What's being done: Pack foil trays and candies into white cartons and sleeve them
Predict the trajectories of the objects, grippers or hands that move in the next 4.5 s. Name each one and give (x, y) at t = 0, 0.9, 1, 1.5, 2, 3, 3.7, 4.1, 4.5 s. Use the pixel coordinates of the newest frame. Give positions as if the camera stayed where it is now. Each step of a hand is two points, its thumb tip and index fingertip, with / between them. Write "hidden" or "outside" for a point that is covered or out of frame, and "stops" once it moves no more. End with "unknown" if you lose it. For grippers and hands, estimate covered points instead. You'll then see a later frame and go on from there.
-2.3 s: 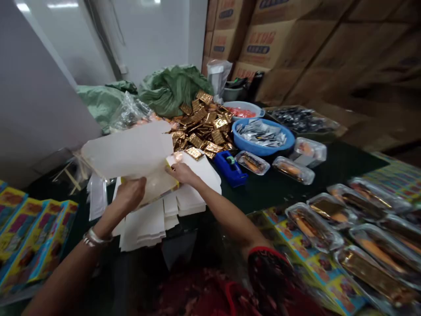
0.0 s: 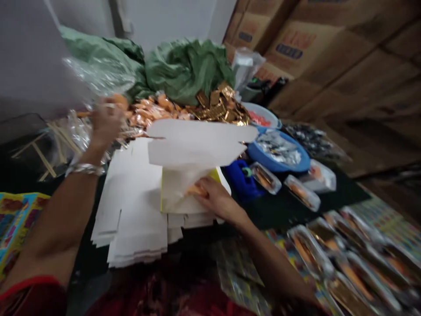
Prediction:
white carton with colorful printed exterior: (189, 186) (184, 185) (188, 185) (183, 188) (185, 190) (189, 193) (189, 193) (191, 190) (195, 197)
filled foil tray: (265, 178) (265, 178) (265, 178) (265, 178) (265, 178) (290, 185) (205, 204) (221, 207) (221, 207)
wrapped orange candy: (118, 103) (178, 198) (185, 199) (184, 209) stops
wrapped orange candy: hidden hidden hidden (188, 192) (214, 225) (212, 232) stops
left hand: (123, 112)/(120, 114) (173, 199)/(175, 192) (177, 199)/(174, 193) (165, 177)/(155, 177) (186, 205)/(177, 210) (164, 210)/(162, 208) (185, 196)/(190, 193) (143, 163)/(138, 155) (170, 195)/(163, 181)
right hand: (196, 196)/(194, 190) (195, 208)/(195, 206) (195, 209)/(193, 209) (199, 210)/(198, 210) (212, 212)/(206, 208) (280, 194)/(285, 178) (207, 197)/(211, 191) (239, 165)/(241, 159) (233, 176)/(227, 177)

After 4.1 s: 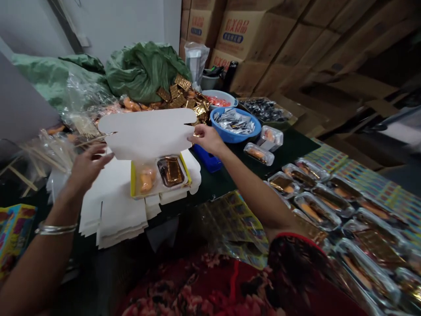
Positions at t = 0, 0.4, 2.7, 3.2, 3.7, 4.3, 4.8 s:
white carton with colorful printed exterior: (160, 171) (164, 176) (144, 160) (127, 166) (127, 167) (137, 162) (151, 162)
left hand: (109, 156)/(106, 152) (138, 176)/(133, 168) (114, 165)/(126, 148) (96, 156)/(99, 158) unknown
right hand: (190, 140)/(193, 136) (188, 151)/(184, 153) (147, 155)/(142, 150) (143, 155)/(139, 153) (141, 155)/(137, 153) (144, 158)/(139, 151) (170, 143)/(166, 147)

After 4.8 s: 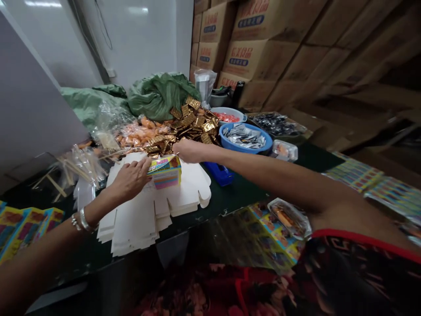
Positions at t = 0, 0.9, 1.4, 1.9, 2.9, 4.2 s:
left hand: (149, 175)/(151, 160) (151, 174)/(162, 158) (151, 174)/(163, 160) (151, 171)/(156, 161) (152, 174)/(157, 161) (154, 181)/(162, 168)
right hand: (181, 156)/(178, 159) (187, 162)/(176, 155) (176, 165)/(168, 160) (233, 163)/(230, 170) (227, 161)/(229, 165) (169, 166)/(177, 174)

